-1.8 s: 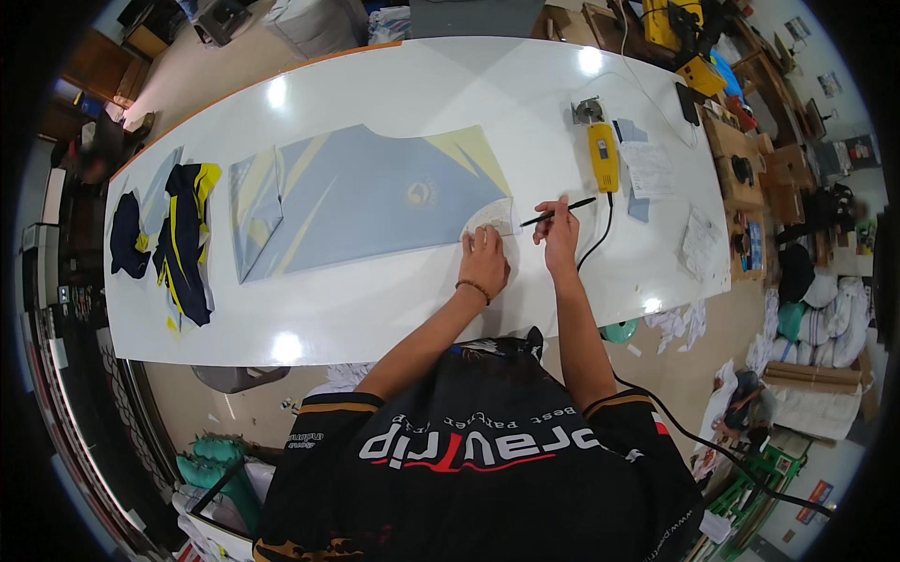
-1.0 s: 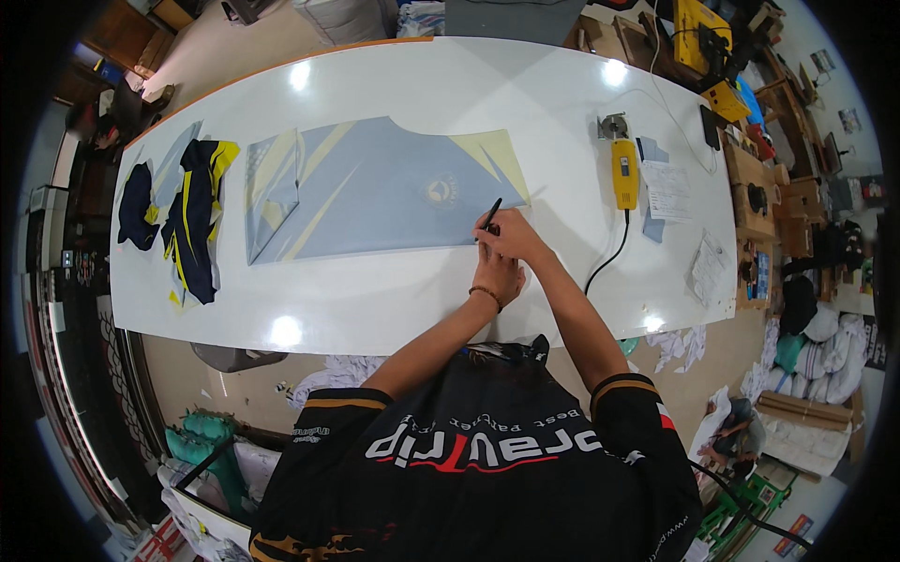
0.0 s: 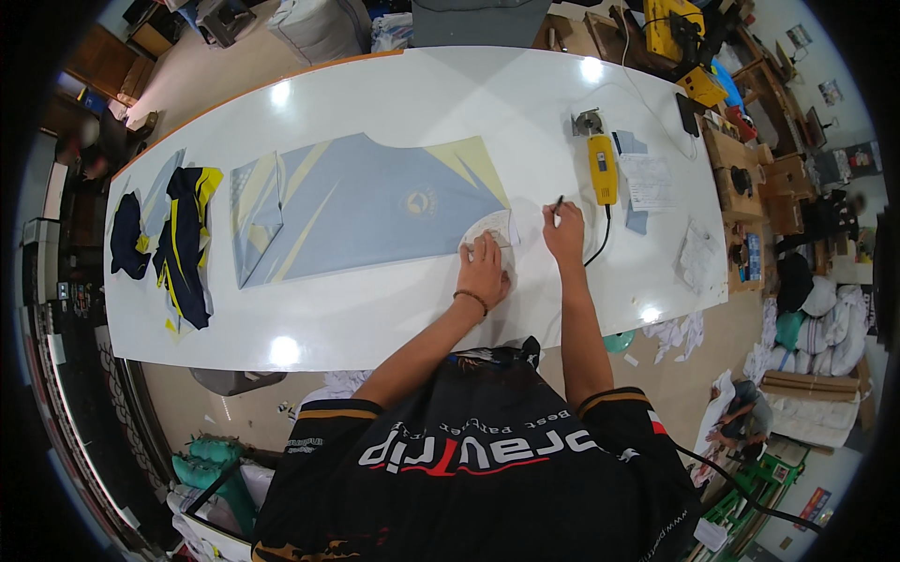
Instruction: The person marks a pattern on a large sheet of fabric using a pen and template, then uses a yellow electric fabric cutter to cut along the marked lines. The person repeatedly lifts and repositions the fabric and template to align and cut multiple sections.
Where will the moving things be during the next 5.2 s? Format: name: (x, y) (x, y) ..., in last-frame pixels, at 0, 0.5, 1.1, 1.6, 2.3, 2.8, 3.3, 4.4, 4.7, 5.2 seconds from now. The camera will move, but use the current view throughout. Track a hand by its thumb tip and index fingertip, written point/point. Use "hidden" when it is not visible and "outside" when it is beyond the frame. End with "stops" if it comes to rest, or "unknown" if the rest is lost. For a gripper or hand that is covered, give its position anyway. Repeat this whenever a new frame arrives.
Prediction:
black pen: (557, 205) (501, 209) (565, 158) (562, 152) (559, 193) (540, 120) (517, 106) (527, 111) stops
curved paper template: (491, 226) (486, 234) (529, 183) (527, 162) (527, 220) (515, 126) (492, 102) stops
yellow electric fabric cutter: (600, 164) (600, 164) (600, 164) (600, 164) (600, 164) (600, 164) (600, 164) (585, 269) (511, 335) (439, 323)
left hand: (504, 276)/(492, 242) (598, 461)/(621, 445) (623, 521)/(658, 503) (718, 429)/(725, 436) (743, 474)/(750, 465) (544, 346)/(545, 329) (461, 316)/(450, 299) (363, 282)/(362, 271) (353, 210)/(351, 190) (364, 195)/(355, 167)
right hand: (551, 209)/(551, 206) (498, 244)/(509, 208) (546, 173)/(553, 176) (542, 165)/(546, 167) (545, 215)/(547, 213) (524, 134)/(531, 130) (502, 109)/(512, 101) (573, 277)/(587, 271) (499, 349)/(530, 333) (429, 344)/(469, 329)

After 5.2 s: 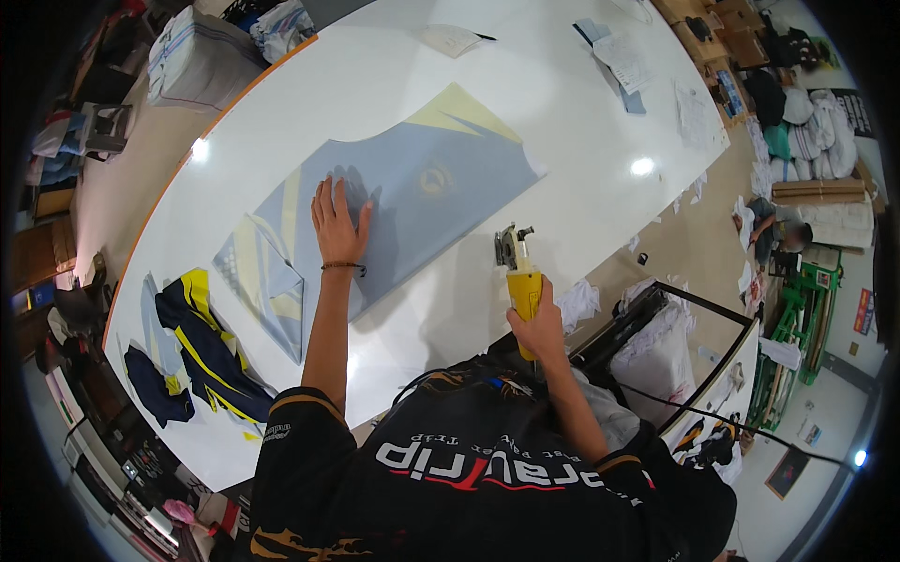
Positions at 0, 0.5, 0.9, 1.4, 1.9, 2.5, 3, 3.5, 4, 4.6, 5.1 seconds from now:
yellow electric fabric cutter: (525, 289) (523, 265) (523, 258) (520, 253) (516, 245) (512, 226) (518, 208) (527, 193) (536, 175) (613, 187) (613, 134)
small pale blue fabric scrap: hidden hidden hidden hidden hidden hidden hidden hidden hidden (516, 177) (522, 203)
left hand: (368, 202)/(341, 180) (372, 202)/(344, 180) (372, 199)/(345, 179) (371, 200)/(345, 179) (371, 200)/(346, 180) (373, 201)/(348, 181) (372, 200)/(348, 181) (374, 202)/(349, 181) (375, 201)/(348, 181) (435, 198)/(420, 176) (528, 233)/(532, 207)
right hand: (513, 309)/(540, 274) (513, 284)/(541, 254) (512, 276)/(539, 247) (511, 271)/(538, 241) (506, 260)/(534, 237) (500, 241)/(529, 227) (504, 222)/(530, 216) (513, 201)/(535, 199) (527, 162)/(542, 170) (607, 184)/(608, 189) (611, 141)/(612, 134)

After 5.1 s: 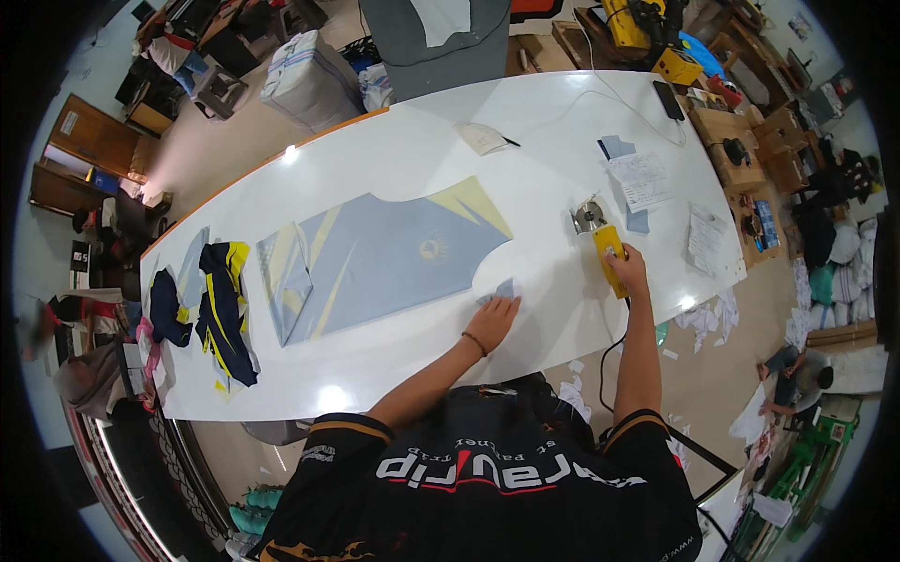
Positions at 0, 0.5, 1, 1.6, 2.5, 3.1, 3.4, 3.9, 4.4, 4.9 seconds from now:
yellow electric fabric cutter: (607, 249) (602, 210) (608, 224) stops
pale blue and yellow fabric panel: (382, 261) (382, 261) (382, 261) (371, 305) (249, 321) (196, 379) stops
navy and yellow jersey panel: (225, 312) (225, 312) (225, 312) (225, 312) (282, 343) (263, 333) (256, 362) (246, 356) (356, 258) (443, 235)
small pale blue fabric scrap: (501, 291) (405, 414) (378, 441) hidden hidden hidden hidden hidden hidden hidden
left hand: (505, 321)/(515, 300) (411, 422)/(402, 425) (385, 439)/(371, 435) (284, 360)/(280, 358) (333, 376)/(337, 369) (264, 373)/(267, 365) (256, 432)/(262, 415) (123, 338)/(117, 321) (235, 233)/(232, 210) (288, 315)/(278, 299)
right hand: (606, 256)/(613, 251) (607, 215)/(623, 202) (458, 263)/(466, 226) (429, 288)/(430, 262) (205, 328)/(204, 313) (282, 356)/(291, 357) (296, 414)/(286, 392) (396, 377)/(393, 359) (514, 286)/(517, 271) (507, 319)/(522, 317)

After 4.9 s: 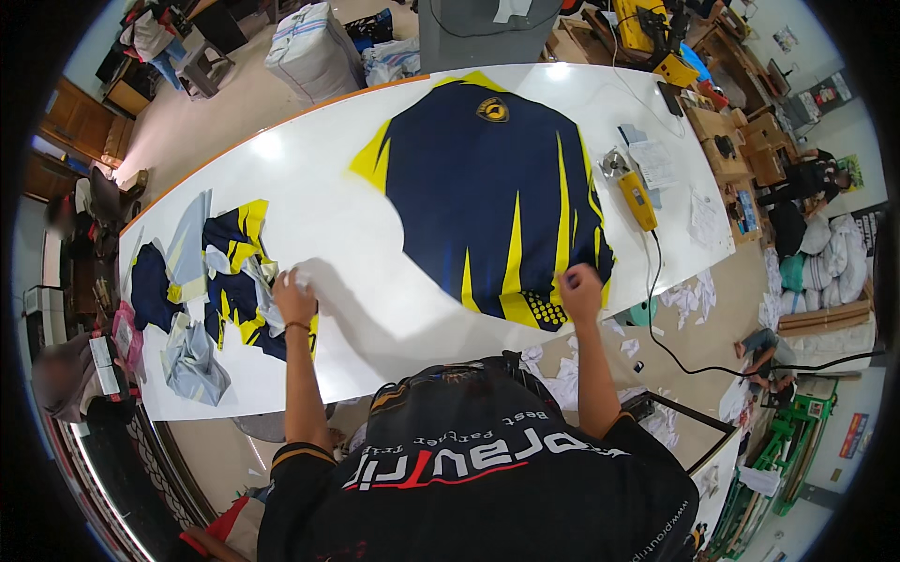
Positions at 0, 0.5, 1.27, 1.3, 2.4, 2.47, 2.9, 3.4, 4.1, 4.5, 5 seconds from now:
navy and yellow jersey panel: (492, 197) (507, 193) (381, 236) (386, 234) (381, 258) (387, 259) (383, 236) (335, 220) (400, 226) (411, 236) (419, 262)
left hand: (307, 286)/(296, 268) (473, 284)/(475, 268) (454, 303)/(436, 297) (461, 311)/(442, 304) (316, 368)/(315, 353) (308, 383)/(296, 355) (186, 278)/(180, 263) (123, 346)/(106, 357) (293, 369)/(293, 348) (280, 366)/(280, 348) (269, 390)/(273, 386)
right hand: (556, 277)/(568, 276) (457, 338)/(461, 331) (464, 327)/(466, 323) (467, 321)/(471, 321) (478, 277)/(467, 270) (498, 256)/(491, 247) (572, 129)/(562, 111) (683, 143)/(682, 120) (551, 270)/(557, 261) (555, 286)/(558, 283) (586, 314)/(585, 308)

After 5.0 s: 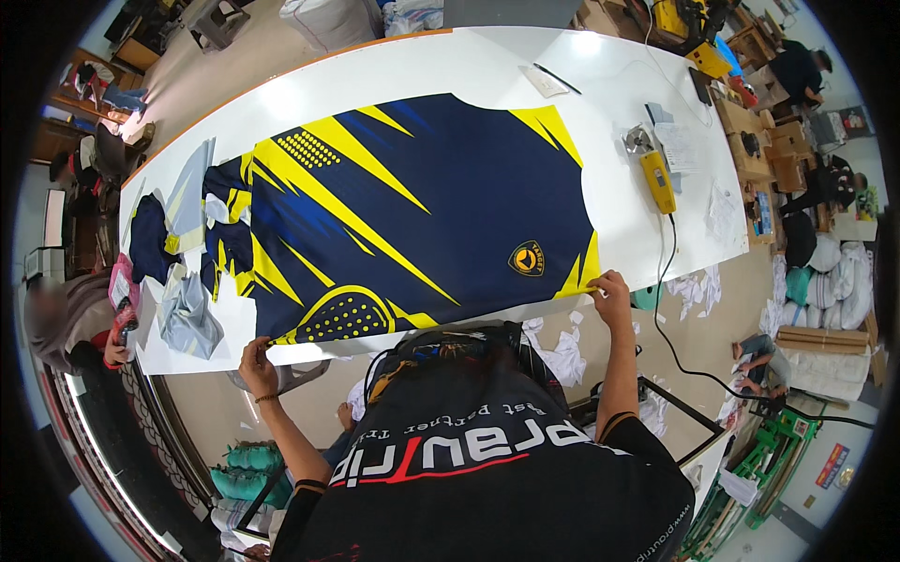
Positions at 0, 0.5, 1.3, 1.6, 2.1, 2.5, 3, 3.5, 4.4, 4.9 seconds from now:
left hand: (259, 345)/(264, 340) (240, 314)/(245, 322) (269, 202)/(263, 206) (263, 192)/(260, 197) (274, 181)/(265, 184) (269, 179)/(261, 186) (268, 174)/(263, 188) (269, 174)/(265, 186) (364, 260)/(333, 215) (373, 275)/(325, 235)
right hand: (592, 291)/(592, 284) (626, 261)/(623, 259) (572, 155)/(577, 153) (576, 153)/(580, 153) (576, 155)/(579, 152) (575, 155)/(579, 152) (574, 149)/(579, 147) (575, 148)/(579, 146) (540, 188)/(559, 167) (540, 196)/(558, 174)

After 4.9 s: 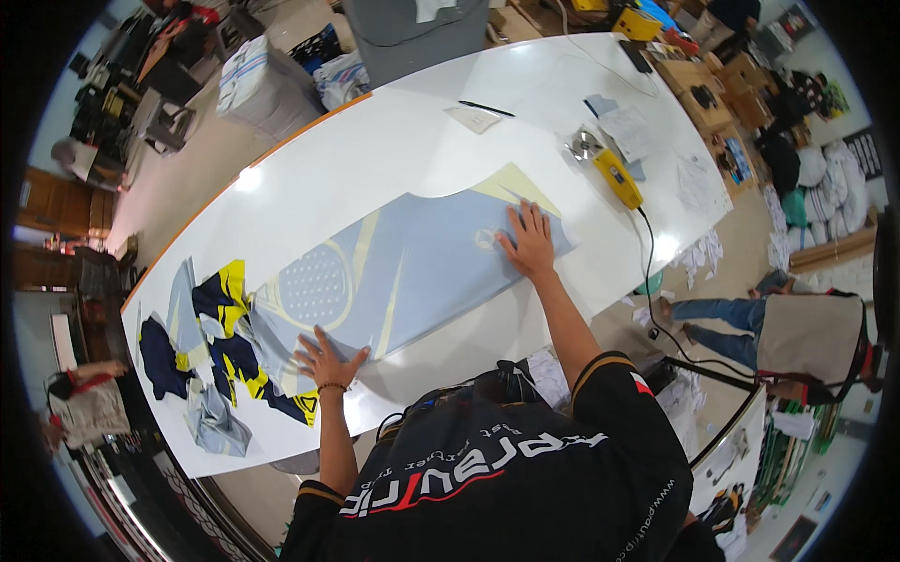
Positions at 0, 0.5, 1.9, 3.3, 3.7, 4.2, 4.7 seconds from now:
curved paper template: (474, 119) (474, 119) (474, 119) (503, 230) (545, 244) stops
left hand: (368, 354)/(314, 329) (357, 333)/(321, 330) (362, 283)/(330, 279) (484, 249)/(476, 239) (530, 266)/(518, 252) (533, 276)/(525, 257) (529, 280)/(519, 259)
right hand: (502, 236)/(513, 209) (563, 242)/(579, 236) (563, 245)/(565, 237) (521, 248)/(520, 234) (559, 254)/(564, 250) (563, 257)/(572, 248) (556, 259)/(565, 249)

